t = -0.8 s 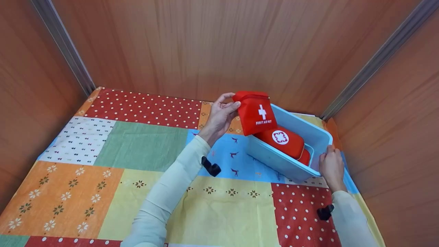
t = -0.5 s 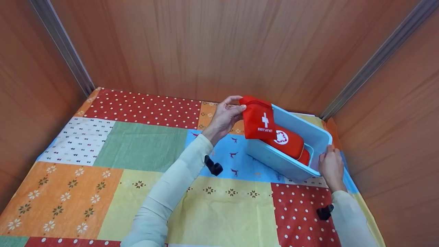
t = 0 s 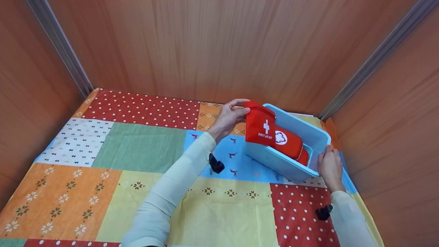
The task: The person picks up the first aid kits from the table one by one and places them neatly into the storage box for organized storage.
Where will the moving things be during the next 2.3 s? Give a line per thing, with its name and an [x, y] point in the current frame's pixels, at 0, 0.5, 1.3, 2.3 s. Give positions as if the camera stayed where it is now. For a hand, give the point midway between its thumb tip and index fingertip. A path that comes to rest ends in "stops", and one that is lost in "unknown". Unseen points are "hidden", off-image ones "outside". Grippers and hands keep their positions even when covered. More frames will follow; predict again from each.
red first aid pouch with white cross: [261, 126] [262, 123] [271, 128] [276, 140]
left hand: [246, 105] [250, 103] [261, 107] [249, 118]

